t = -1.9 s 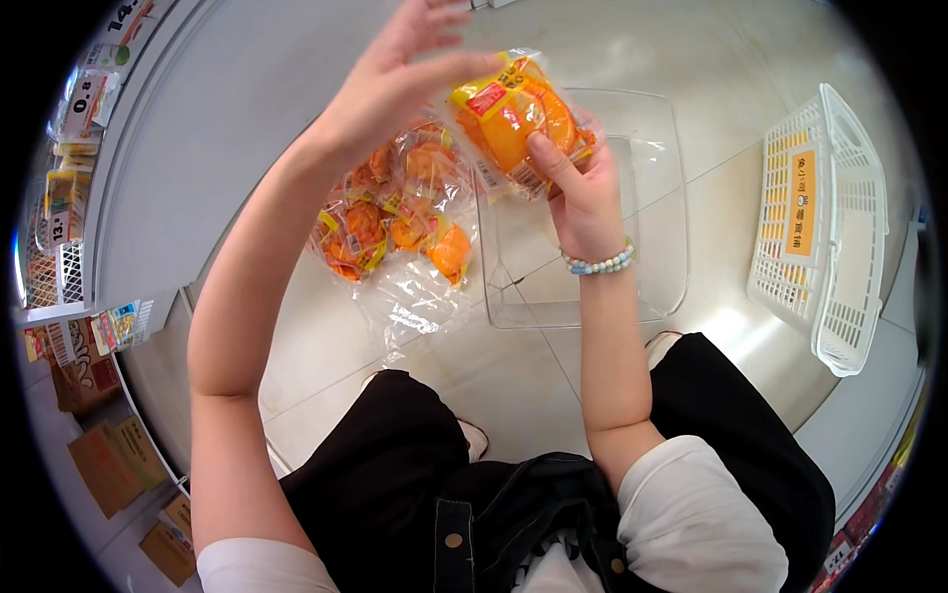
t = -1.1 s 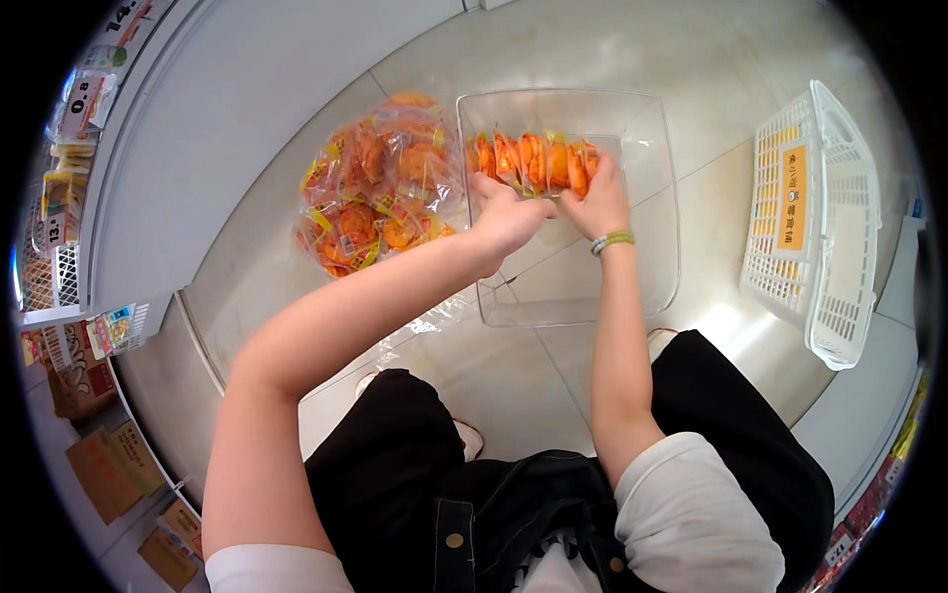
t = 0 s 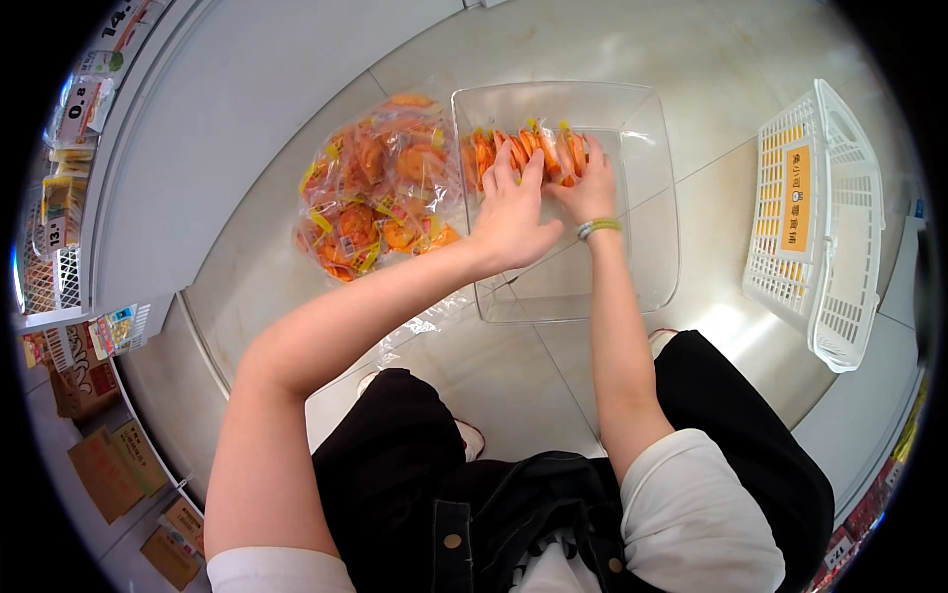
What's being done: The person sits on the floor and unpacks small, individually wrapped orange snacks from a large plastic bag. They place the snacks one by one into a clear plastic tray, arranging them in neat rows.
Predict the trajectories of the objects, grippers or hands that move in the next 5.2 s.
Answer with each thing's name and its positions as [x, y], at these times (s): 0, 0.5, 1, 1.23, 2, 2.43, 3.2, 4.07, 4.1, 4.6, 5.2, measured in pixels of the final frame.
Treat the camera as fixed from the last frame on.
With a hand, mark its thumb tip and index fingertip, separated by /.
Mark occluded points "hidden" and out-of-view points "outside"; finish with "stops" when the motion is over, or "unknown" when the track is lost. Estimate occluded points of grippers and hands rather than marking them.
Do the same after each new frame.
stack of orange snack packets: [526, 154] [530, 155] [520, 159] [521, 156] [513, 155] [526, 149] [499, 131] stops
orange snack packet: [441, 237] [441, 237] [441, 237] [441, 237] [420, 232] [428, 173] [615, 142] [597, 149] [593, 148] hidden hidden
left hand: [551, 223]/[527, 151] [495, 163]/[498, 118] [381, 203]/[380, 194] [389, 263]/[383, 246] [397, 265]/[388, 265] [365, 195]/[375, 208] [578, 109]/[577, 135] [573, 180]/[556, 148] [571, 178]/[557, 147] [585, 189]/[599, 166] [602, 193]/[595, 170]
right hand: [548, 191]/[585, 131] [554, 188]/[578, 133] [557, 193]/[583, 133] [563, 203]/[600, 139] [555, 192]/[563, 144] [556, 194]/[577, 154] [571, 168]/[606, 139] [589, 184]/[604, 172] [588, 182]/[604, 165] [584, 197]/[604, 171] [396, 255]/[404, 236]

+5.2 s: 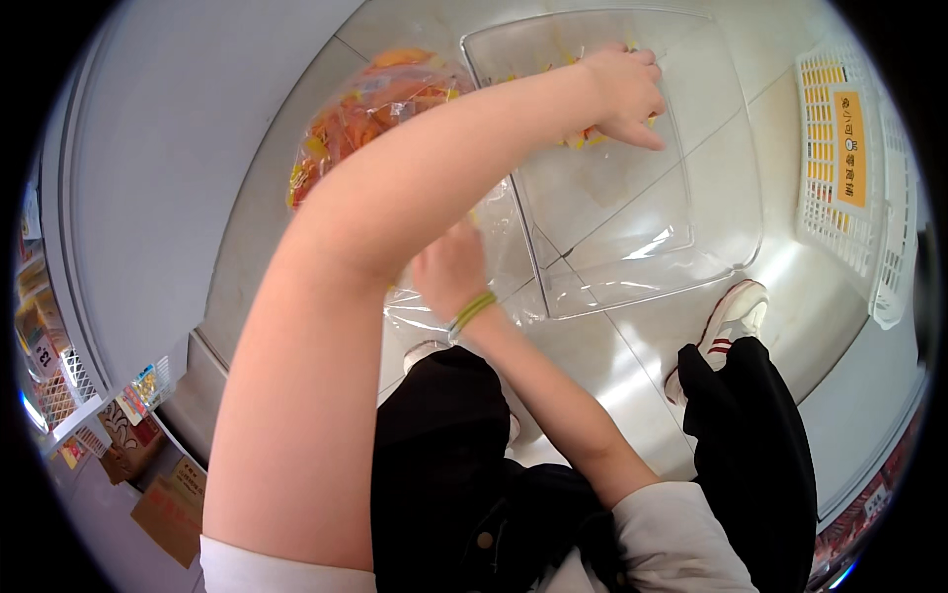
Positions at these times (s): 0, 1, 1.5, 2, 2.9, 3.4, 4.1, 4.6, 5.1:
orange snack packet: hidden [419, 268] [729, 186] [663, 138] hidden hidden hidden hidden hidden
orange snack packet: hidden hidden hidden hidden hidden hidden [470, 266] [449, 263] [614, 334]
left hand: [658, 142]/[642, 113] [662, 131]/[638, 112] [661, 114]/[637, 109] [638, 121]/[661, 80] [637, 132]/[661, 108] [625, 143]/[660, 114] [628, 142]/[660, 112] [625, 138]/[656, 112] [633, 138]/[650, 112]
right hand: [422, 247]/[427, 222] [440, 285]/[429, 274] [761, 201]/[741, 178] [665, 152]/[694, 119] [431, 321]/[414, 307] [430, 209]/[441, 176] [432, 287]/[422, 258] [435, 283]/[423, 257] [642, 319]/[633, 311]

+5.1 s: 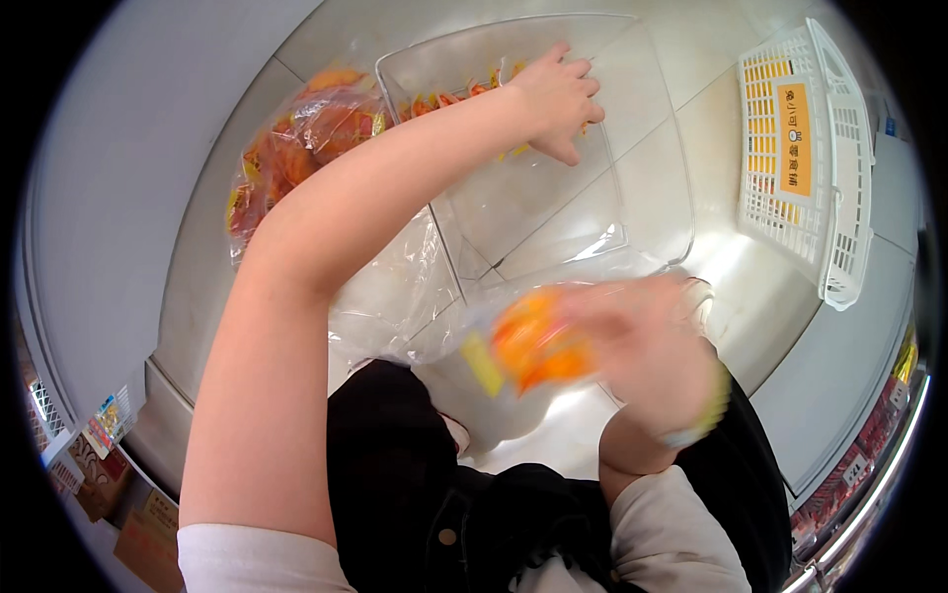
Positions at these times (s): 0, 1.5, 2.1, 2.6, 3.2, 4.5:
orange snack packet: [530, 341] hidden [603, 97] stops
orange snack packet: hidden hidden [315, 244] [303, 246] [313, 334] [463, 216]
orange snack packet: hidden hidden [291, 282] [302, 288] [272, 276] [416, 321]
left hand: [565, 146]/[582, 120] [329, 88]/[309, 51] [321, 289]/[268, 277] [267, 245]/[277, 245] [274, 295]/[280, 296] [393, 328]/[447, 267]
right hand: [568, 324]/[560, 317] [490, 48]/[489, 27] [326, 242]/[341, 239] [302, 244]/[325, 259] [328, 351]/[354, 346] [484, 261]/[477, 241]

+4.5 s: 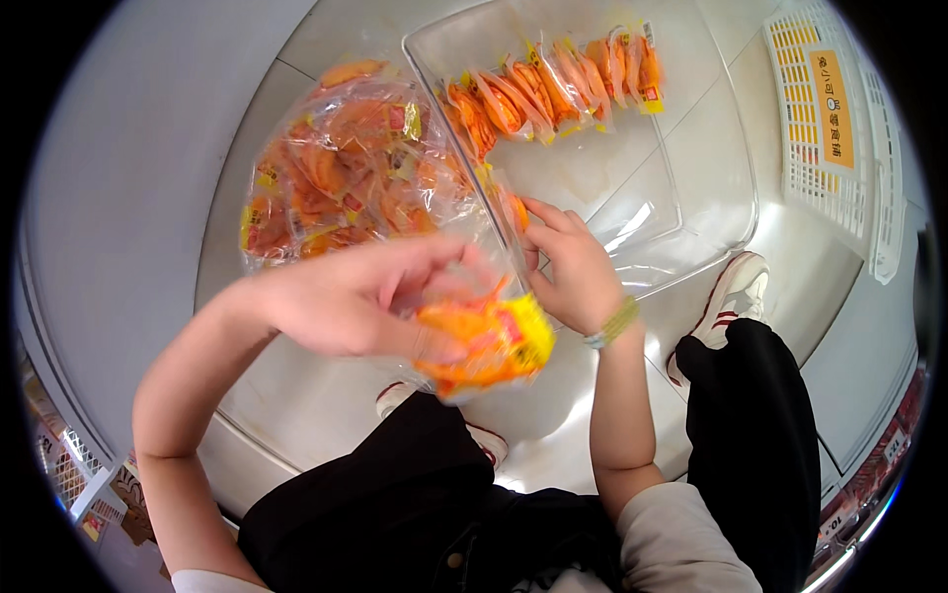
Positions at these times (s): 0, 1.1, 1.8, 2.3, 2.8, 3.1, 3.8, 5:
orange snack packet: [508, 211] [533, 228] [549, 222] [518, 207] [513, 228] stops
orange snack packet: [481, 344] hidden hidden [528, 209] [521, 222] [537, 230] [541, 221] [532, 221]
orange snack packet: hidden [367, 294] [372, 306] [677, 263] [549, 221] hidden hidden [553, 221]
orange snack packet: hidden hidden hidden [334, 310] [334, 310] [334, 310] [364, 292] [447, 398]
left hand: [458, 356]/[508, 276] [531, 186]/[551, 168] [523, 217]/[544, 202] [561, 193]/[522, 172] [569, 182]/[577, 180] [547, 207]/[543, 200] [567, 214]/[554, 200] [539, 188]/[551, 191]
right hand: [538, 259]/[528, 238] [551, 229]/[549, 211] [373, 302]/[375, 276] [643, 298]/[671, 244] [567, 240]/[563, 201] [420, 378]/[395, 355] [378, 281]/[387, 277] [472, 392]/[490, 374]

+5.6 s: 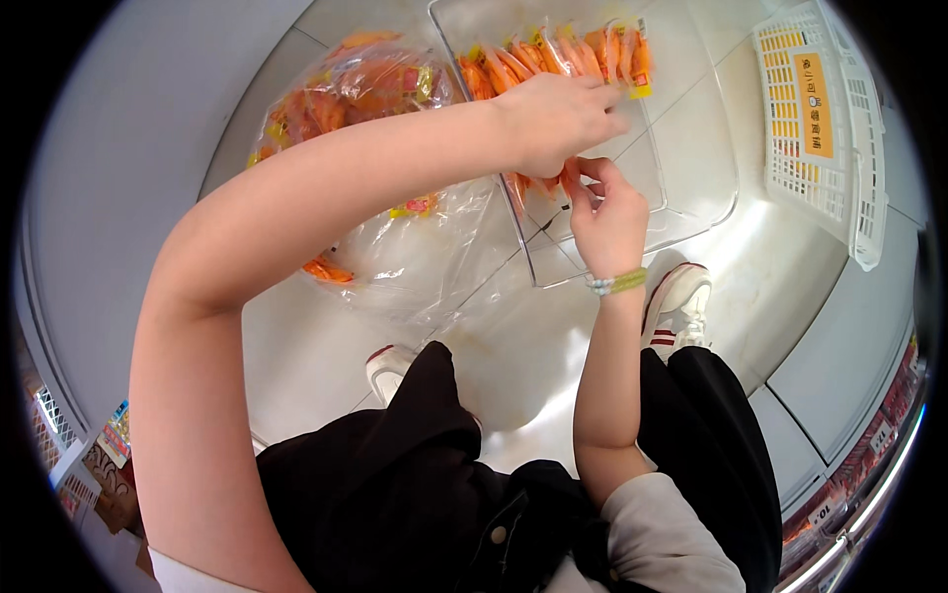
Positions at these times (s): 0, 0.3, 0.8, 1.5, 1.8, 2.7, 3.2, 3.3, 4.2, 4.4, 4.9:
orange snack packet: [418, 206] [418, 206] [473, 247] [557, 313] [605, 160] [588, 169] [575, 176] stops
orange snack packet: hidden hidden hidden hidden hidden hidden hidden hidden [683, 167] [605, 173] [605, 190]
left hand: [584, 136]/[601, 135] [550, 186]/[557, 173] [565, 209]/[561, 185] [563, 209]/[555, 186] [535, 222]/[551, 181] [566, 203]/[564, 180] [617, 201]/[567, 169] [621, 199]/[569, 167] [581, 139]/[598, 137] [583, 136]/[613, 126] [567, 189]/[604, 165]
right hand: [578, 181]/[581, 170] [461, 281]/[441, 266] [412, 205]/[404, 176] [589, 319]/[588, 284] [615, 181]/[633, 159] [484, 279]/[463, 266] [413, 199]/[419, 165] [420, 195]/[421, 161] [697, 182]/[697, 160] [602, 185]/[616, 151] [580, 195]/[593, 163]

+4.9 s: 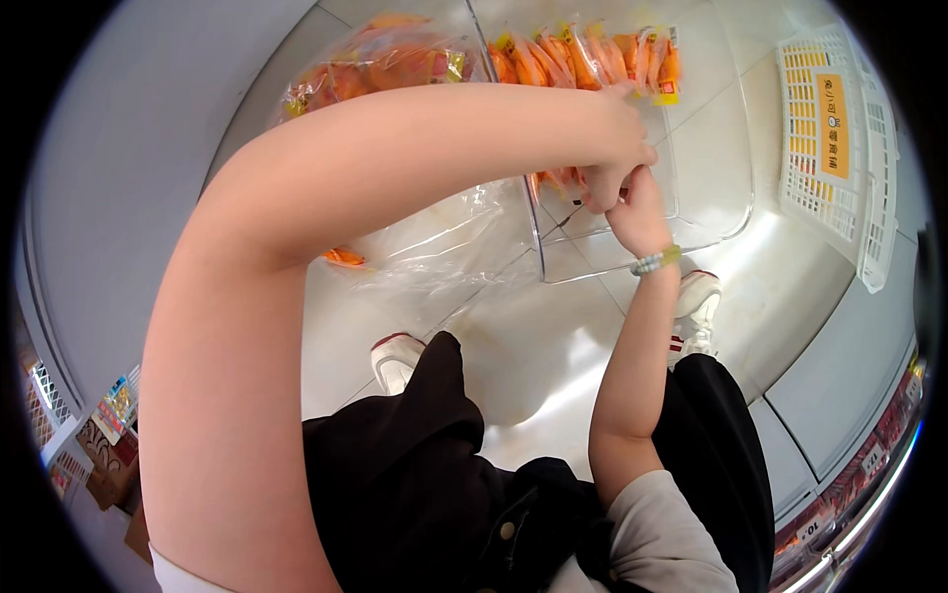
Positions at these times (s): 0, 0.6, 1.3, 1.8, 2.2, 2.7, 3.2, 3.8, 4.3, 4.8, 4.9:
orange snack packet: [622, 190] hidden hidden hidden hidden hidden hidden [614, 149] stops
pair of orange snack packets: [344, 256] [344, 256] [343, 247] [419, 251] [376, 254] [697, 352] [660, 161] [642, 152] [631, 154] [645, 165] [646, 163]
left hand: [586, 186]/[622, 164] [582, 203]/[593, 167] [613, 209]/[584, 171] [608, 208]/[590, 171] [611, 207]/[589, 169] [598, 206]/[592, 171] [600, 187]/[606, 156] [636, 90]/[638, 69] [625, 100]/[639, 93] [616, 97]/[637, 82] [603, 90]/[632, 87]
right hand: [597, 192]/[612, 161] [380, 264]/[379, 240] [336, 255]/[333, 238] [427, 248]/[444, 240] [386, 269]/[393, 218] [677, 354]/[681, 301] [629, 170]/[655, 156] [624, 187]/[647, 162] [611, 180]/[635, 128] [637, 207]/[639, 162] [643, 193]/[639, 165]

